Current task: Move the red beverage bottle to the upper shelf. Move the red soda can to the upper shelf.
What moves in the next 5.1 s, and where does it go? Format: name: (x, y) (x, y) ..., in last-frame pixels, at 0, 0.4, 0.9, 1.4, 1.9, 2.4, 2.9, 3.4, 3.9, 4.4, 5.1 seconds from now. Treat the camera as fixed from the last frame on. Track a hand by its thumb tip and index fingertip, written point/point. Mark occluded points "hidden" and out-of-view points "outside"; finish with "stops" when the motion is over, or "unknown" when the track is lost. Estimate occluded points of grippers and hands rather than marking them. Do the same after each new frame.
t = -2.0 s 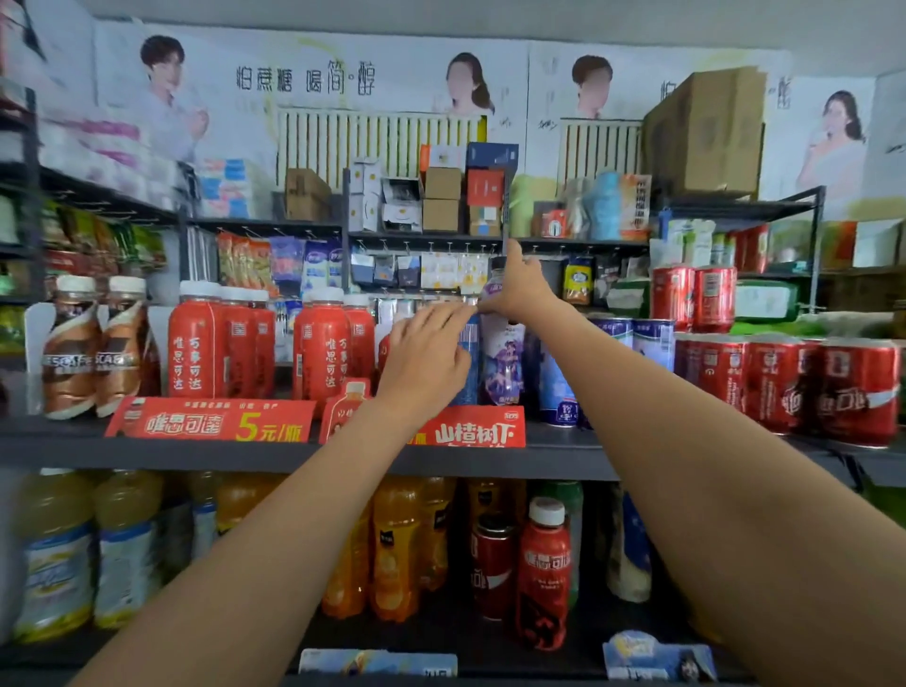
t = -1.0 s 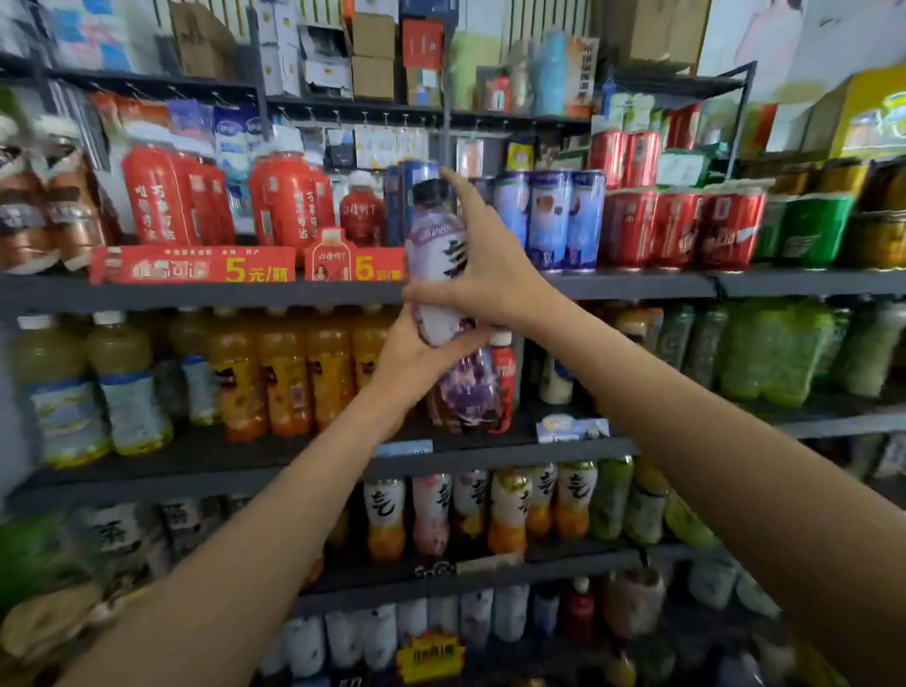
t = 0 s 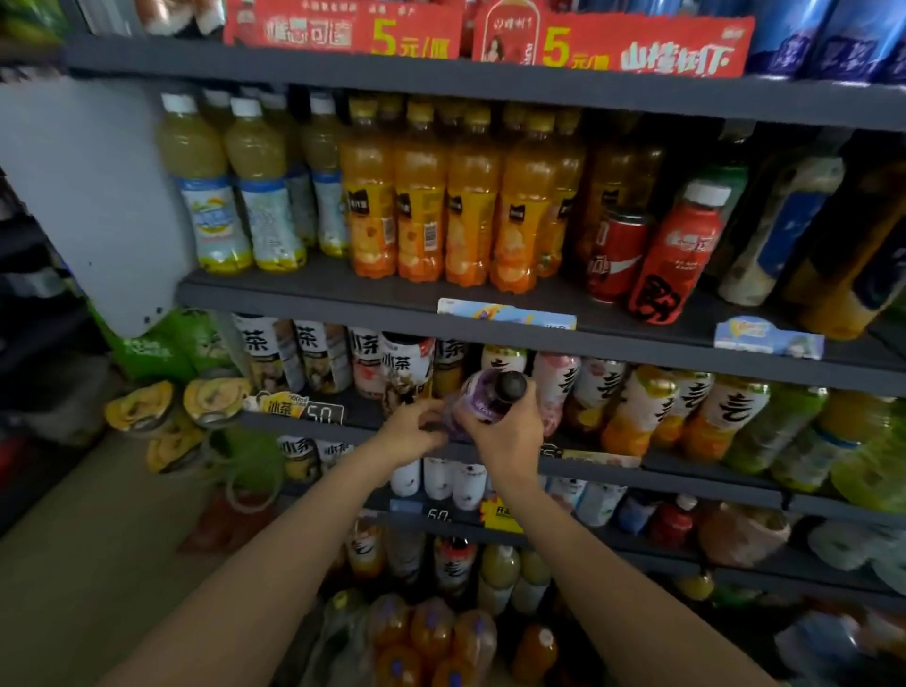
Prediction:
purple sparkling water bottle: (478, 401) (467, 379) (454, 378) (458, 373) (458, 373) (458, 373) (458, 373) (458, 373) (458, 373) (458, 373) hidden
red juice bottle with wide white cap: (678, 255) (678, 255) (678, 255) (692, 237) (650, 249) outside outside outside outside outside outside
red cola can: (617, 256) (617, 256) (617, 256) (617, 256) (617, 256) (617, 256) (617, 256) (619, 254) (621, 252) (623, 250) (674, 244)
left hand: (446, 439)/(447, 405) (440, 414)/(458, 374) (435, 393)/(450, 392) (588, 270)/(603, 259) (679, 284)/(660, 213) outside outside outside outside (620, 252)/(631, 176) (720, 258)/(695, 190)
right hand: (455, 399)/(506, 377) (445, 384)/(492, 361) (465, 391)/(473, 386) (660, 257)/(679, 232) (650, 246)/(692, 215) outside outside outside outside (634, 256)/(661, 189) (661, 291)/(699, 217)

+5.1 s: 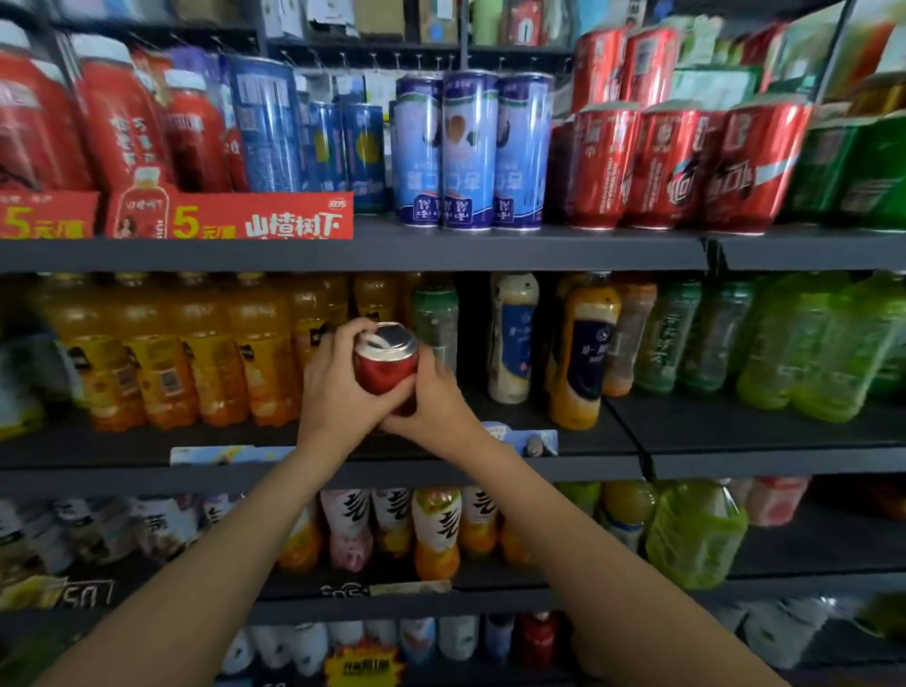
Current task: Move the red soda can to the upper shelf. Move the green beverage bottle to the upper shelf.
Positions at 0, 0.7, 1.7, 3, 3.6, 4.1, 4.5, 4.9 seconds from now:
red cola can: (386, 368) (708, 100) (670, 160) stops
dark green tea bottle: (435, 323) (435, 323) (435, 323) (435, 343) (399, 371) (659, 381) (729, 360) (708, 347)
left hand: (412, 380)/(372, 324) (746, 112)/(688, 77) (551, 224)/(557, 214) (393, 370)/(393, 337) (411, 384)/(376, 351) (675, 420)/(636, 353) (695, 382)/(665, 355) (670, 347)/(643, 306)
right hand: (369, 418)/(406, 341) (670, 151)/(785, 64) (639, 208)/(719, 150) (418, 369)/(463, 351) (387, 411)/(412, 386) (624, 432)/(650, 388) (702, 392)/(741, 375) (688, 373)/(723, 353)

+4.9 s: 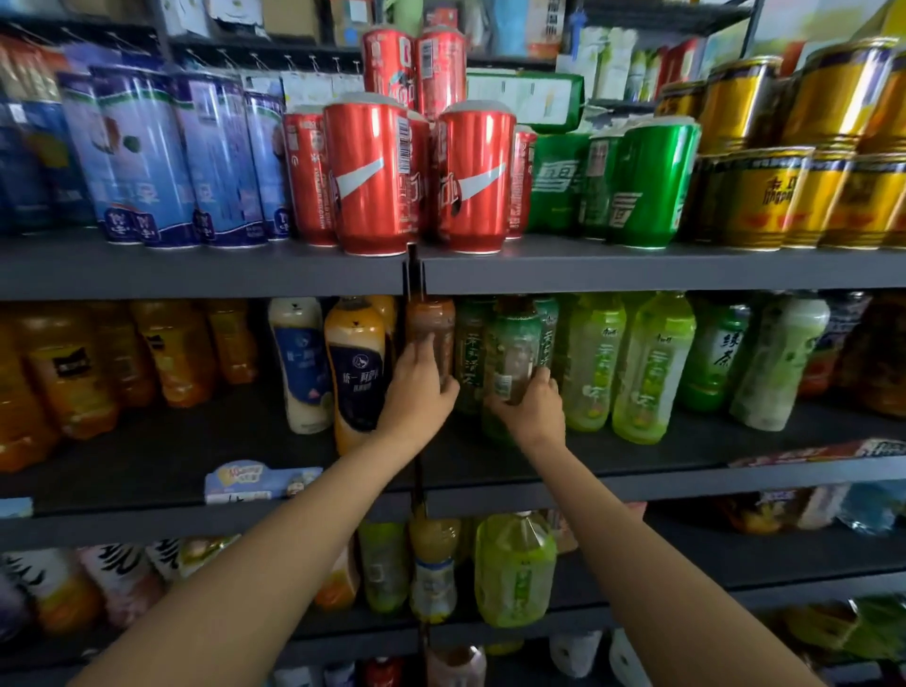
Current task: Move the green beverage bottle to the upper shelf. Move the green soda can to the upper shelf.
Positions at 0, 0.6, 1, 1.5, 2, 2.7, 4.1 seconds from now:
dark green tea bottle: (511, 368) (509, 370) (509, 369) (509, 367) (509, 367) (484, 364) (504, 376)
amber tea bottle: (430, 347) (439, 349) (480, 376) (445, 367) (434, 355) (437, 367) (437, 367)
left hand: (452, 372)/(430, 326) (467, 331)/(403, 323) (520, 382)/(468, 344) (469, 361)/(423, 335) (440, 390)/(423, 372) (468, 413)/(457, 364) (745, 391)/(743, 355)
right hand: (486, 397)/(530, 373) (492, 407)/(531, 382) (509, 411)/(536, 388) (433, 413)/(465, 393) (447, 405)/(452, 393) (474, 403)/(508, 383) (797, 388)/(809, 371)

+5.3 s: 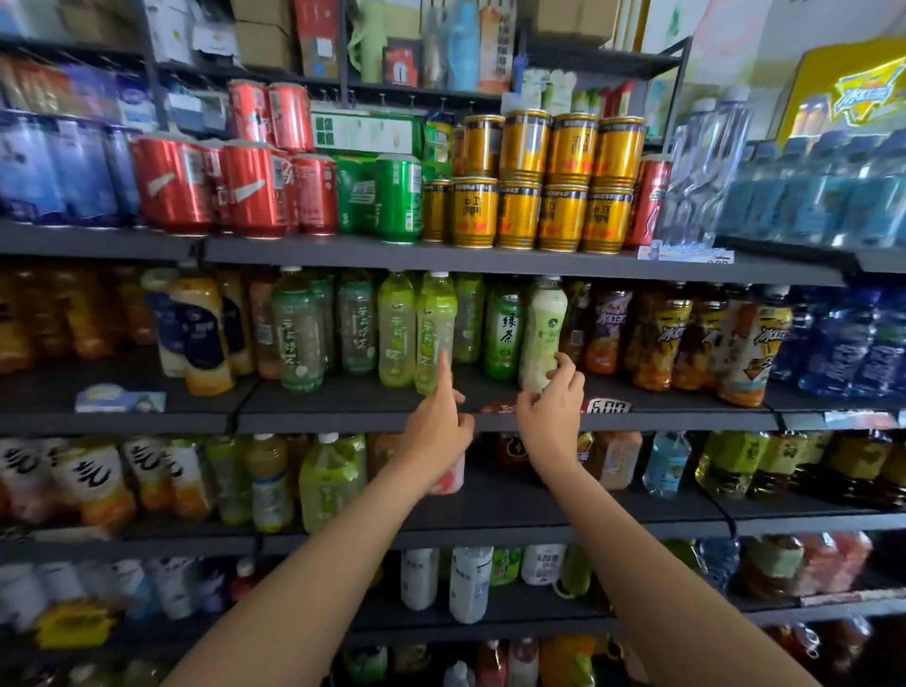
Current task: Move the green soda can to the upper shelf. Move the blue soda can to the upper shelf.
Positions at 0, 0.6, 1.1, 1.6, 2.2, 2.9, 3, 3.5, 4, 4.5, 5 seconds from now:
red cola can: (174, 183) (174, 183) (174, 183) (174, 183) (174, 183) (202, 182) (199, 184) (192, 186) stops
left hand: (466, 411)/(440, 340) (332, 342)/(292, 270) (308, 221)/(274, 153) (313, 206)/(303, 152) (261, 191)/(273, 160) (187, 198)/(155, 140) (182, 198)/(150, 151) (237, 325)/(229, 298) (271, 524)/(265, 503) (275, 631)/(268, 613) (241, 633)/(229, 607)
right hand: (533, 393)/(557, 354) (382, 291)/(416, 244) (374, 202)/(422, 144) (326, 203)/(377, 184) (359, 203)/(369, 205) (240, 188)/(291, 164) (243, 183)/(279, 162) (307, 296)/(309, 272) (407, 527)/(402, 514) (361, 607)/(363, 594) (275, 642)/(279, 598)

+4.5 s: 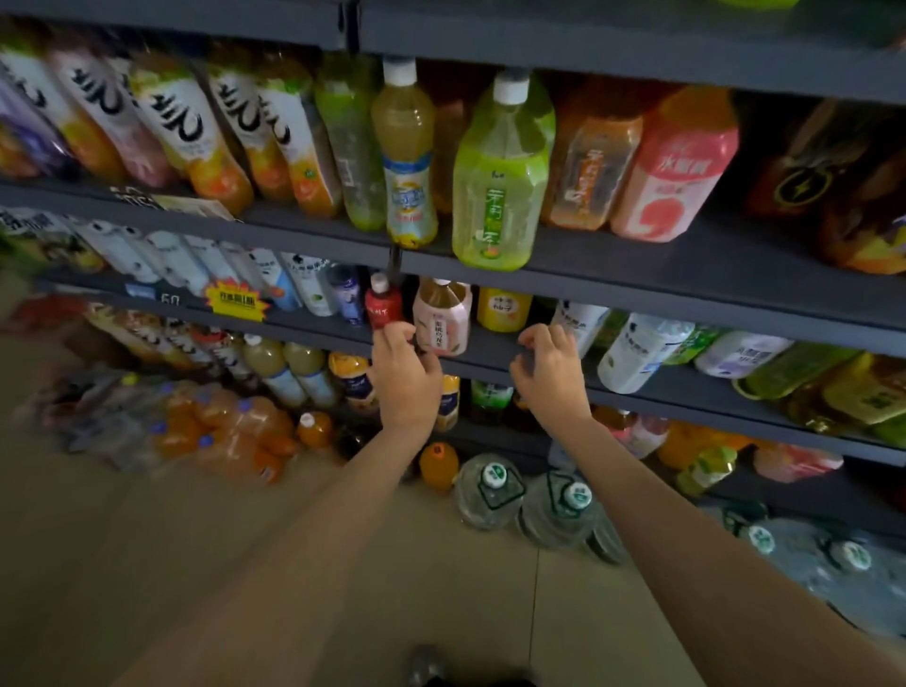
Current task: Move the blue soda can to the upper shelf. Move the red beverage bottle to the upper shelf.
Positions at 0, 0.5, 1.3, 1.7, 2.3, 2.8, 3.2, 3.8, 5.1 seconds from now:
tall blue drink can: (347, 295) (347, 295) (335, 301) (198, 288) hidden outside outside hidden hidden
squat red hawthorn drink bottle: (382, 303) (382, 303) (382, 303) (382, 303) (382, 303) (382, 303) (382, 303) (382, 303) (198, 317)
left hand: (420, 358)/(411, 337) (380, 345)/(366, 318) (348, 303)/(334, 303) (253, 233)/(217, 212) unknown
right hand: (522, 356)/(525, 342) (414, 361)/(417, 321) (345, 328)/(349, 282) (216, 283)/(209, 266) unknown

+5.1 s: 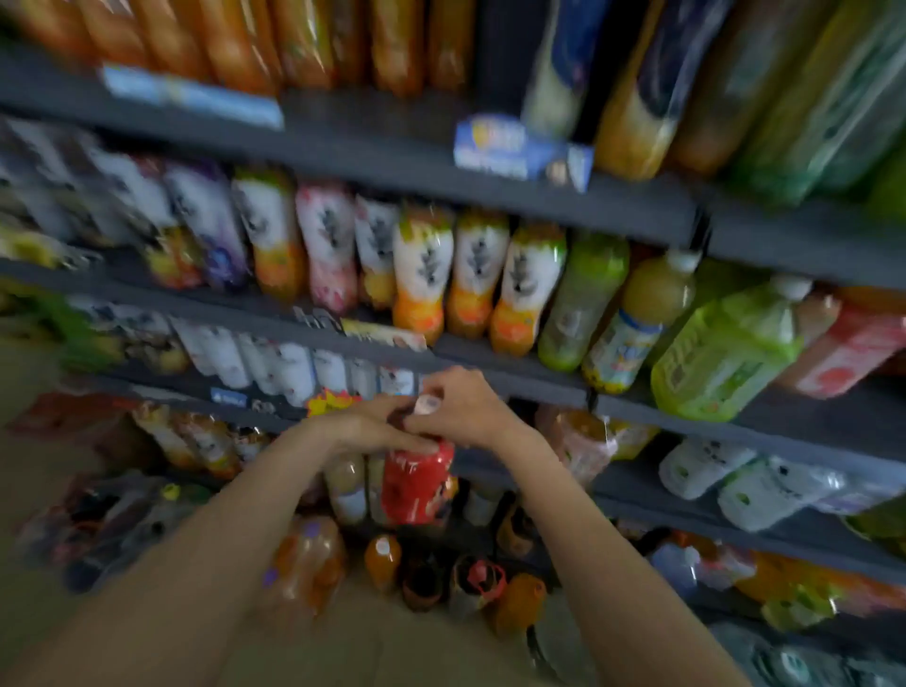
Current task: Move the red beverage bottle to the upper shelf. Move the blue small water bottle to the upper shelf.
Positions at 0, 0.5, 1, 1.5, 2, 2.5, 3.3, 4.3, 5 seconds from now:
squat red hawthorn drink bottle: (416, 467) outside outside outside outside outside outside hidden hidden

